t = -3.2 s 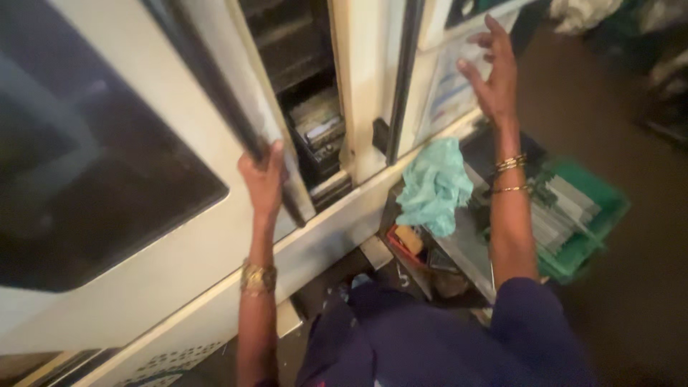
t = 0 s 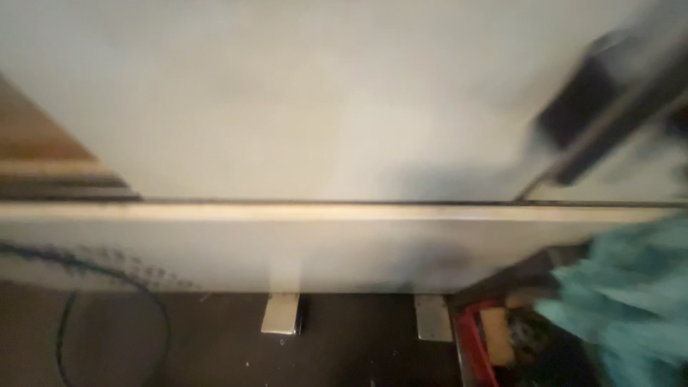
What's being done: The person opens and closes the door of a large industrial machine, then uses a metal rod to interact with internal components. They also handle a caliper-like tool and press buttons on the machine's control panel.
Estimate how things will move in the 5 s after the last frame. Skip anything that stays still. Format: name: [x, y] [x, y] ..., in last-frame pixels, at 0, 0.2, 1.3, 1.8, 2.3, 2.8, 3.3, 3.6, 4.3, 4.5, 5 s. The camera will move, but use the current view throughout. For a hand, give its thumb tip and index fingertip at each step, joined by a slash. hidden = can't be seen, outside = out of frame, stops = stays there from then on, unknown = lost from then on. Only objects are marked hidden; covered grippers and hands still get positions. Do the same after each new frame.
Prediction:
right hand: [393, 382]/[392, 375] outside unknown

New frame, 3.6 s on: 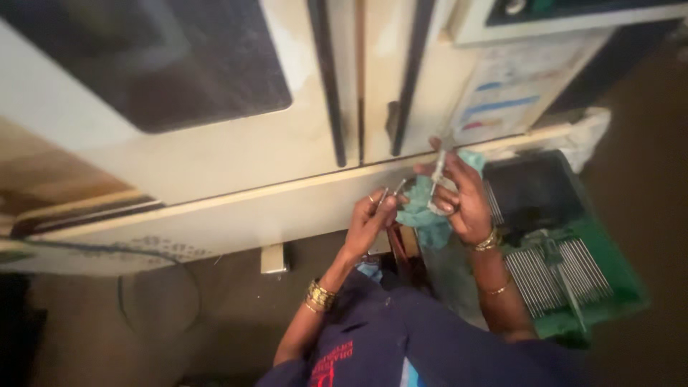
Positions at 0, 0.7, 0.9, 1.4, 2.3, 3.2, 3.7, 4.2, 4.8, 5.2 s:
silver micrometer: [437, 183] [320, 173] [310, 176] [289, 181] [285, 193] [289, 192] [287, 195] [288, 204] stops
thin metal rods: [390, 196] [326, 206] [317, 210] [301, 209] [290, 220] [299, 220] [291, 223] [295, 228] stops
left hand: [393, 200]/[405, 204] [329, 205]/[339, 214] [320, 207]/[332, 211] [304, 207]/[316, 214] [293, 224]/[314, 215] [301, 219]/[322, 214] [295, 225]/[316, 220] [292, 232]/[318, 222] [288, 233]/[321, 220] [293, 233]/[325, 222]
right hand: [455, 157]/[434, 143] [322, 150]/[302, 139] [309, 151]/[290, 143] [283, 155]/[267, 140] [296, 151]/[264, 152] [283, 170]/[267, 157] [282, 171]/[266, 162] [288, 180]/[272, 169] stops

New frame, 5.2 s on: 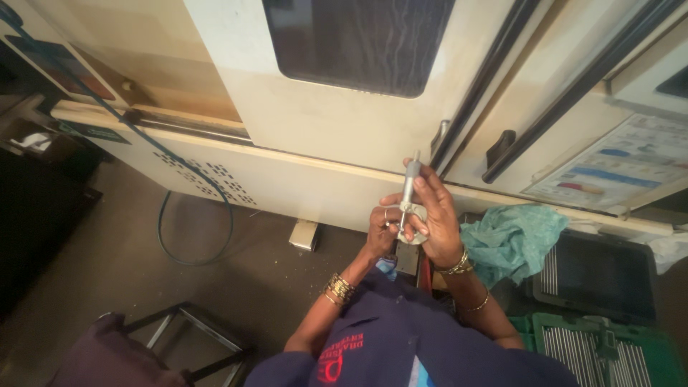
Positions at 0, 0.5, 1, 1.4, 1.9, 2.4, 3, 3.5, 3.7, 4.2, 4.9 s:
silver micrometer: [407, 200] [406, 199] [403, 195] [397, 196] [394, 197] [406, 197] [429, 191] [415, 188] [414, 187] [412, 189] [404, 189]
thin metal rods: [394, 228] [395, 227] [392, 225] [387, 221] [384, 223] [401, 223] [382, 212] [411, 224] stops
left hand: [394, 229]/[419, 229] [394, 226]/[415, 230] [389, 221]/[408, 230] [380, 220]/[404, 226] [379, 222]/[400, 230] [384, 213]/[413, 204] [381, 197]/[392, 206] [406, 222]/[406, 201] [401, 222]/[402, 201] [403, 215]/[402, 194] [402, 211]/[402, 187]
right hand: [421, 179]/[405, 163] [420, 178]/[404, 162] [416, 175]/[399, 159] [428, 176]/[398, 158] [440, 172]/[393, 162] [414, 172]/[393, 169] [439, 164]/[410, 162] [427, 162]/[407, 148] [426, 163]/[406, 146] [420, 163]/[404, 153] [409, 168]/[394, 145]

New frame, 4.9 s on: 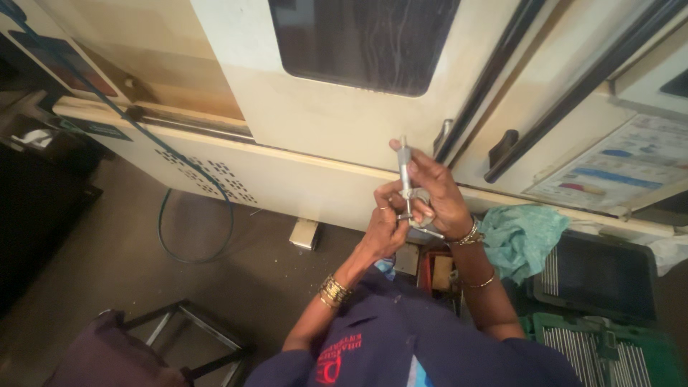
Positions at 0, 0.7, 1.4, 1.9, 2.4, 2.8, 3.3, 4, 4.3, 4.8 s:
silver micrometer: [407, 187] [401, 188] [398, 191] [394, 190] [393, 188] [395, 189] stops
right hand: [412, 166]/[397, 143] [406, 166]/[395, 145] [398, 169]/[387, 148] [397, 169]/[387, 145] [393, 168]/[387, 148] [399, 167]/[386, 156] stops

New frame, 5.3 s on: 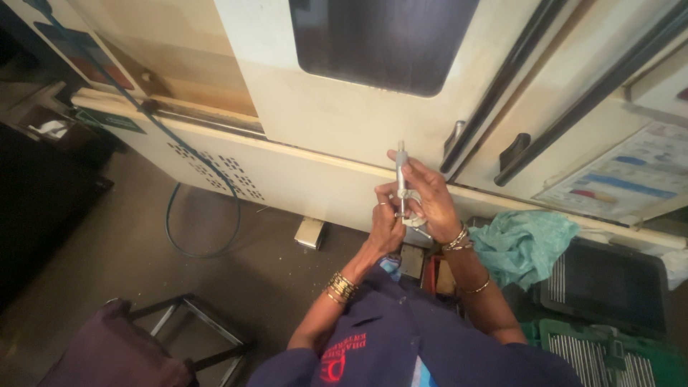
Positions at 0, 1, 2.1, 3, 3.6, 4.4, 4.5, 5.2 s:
right hand: [404, 168]/[390, 155] [403, 171]/[394, 149] [401, 169]/[390, 156] [404, 170]/[390, 155] [401, 168]/[393, 153] [396, 173]/[393, 156] [399, 172]/[391, 155] [423, 166]/[398, 155]

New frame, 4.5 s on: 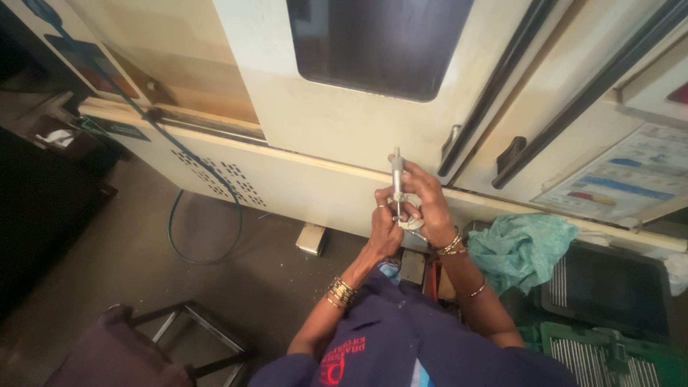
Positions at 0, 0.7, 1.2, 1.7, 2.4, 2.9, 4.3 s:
silver micrometer: [400, 193] [402, 195] [399, 201] [399, 202] [399, 200] [397, 194] [474, 238]
thin metal rods: [412, 231] [412, 232] [410, 244] [409, 245] [412, 245] [407, 238] [455, 264]
left hand: [399, 209]/[396, 192] [400, 211]/[399, 193] [407, 215]/[400, 201] [408, 217]/[401, 202] [407, 215]/[402, 198] [401, 215]/[397, 189] [460, 265]/[463, 241]
right hand: [398, 176]/[391, 159] [422, 169]/[398, 159] [410, 182]/[393, 162] [409, 185]/[396, 163] [406, 184]/[396, 168] [402, 177]/[394, 164] [484, 225]/[468, 214]

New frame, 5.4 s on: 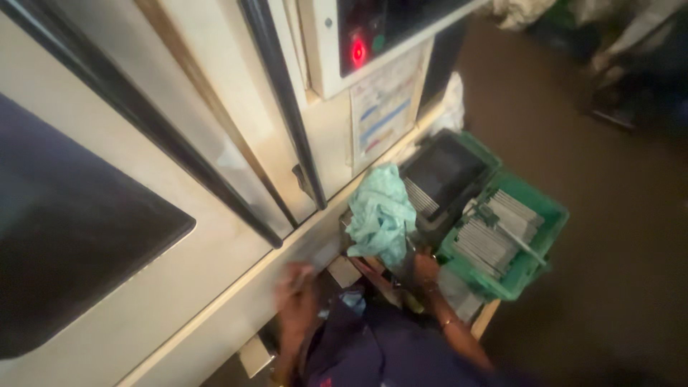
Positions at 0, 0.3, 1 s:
sliding machine door with window: [113, 236] [113, 236] [74, 248]
silver micrometer: [409, 258] [408, 240] hidden
thin metal rods: [298, 282] [221, 199] [196, 234]
left hand: [306, 271]/[305, 268] [240, 181]/[197, 184] [174, 209]/[161, 219]
right hand: [411, 254]/[415, 253] [405, 248]/[412, 238] [401, 249]/[405, 231]

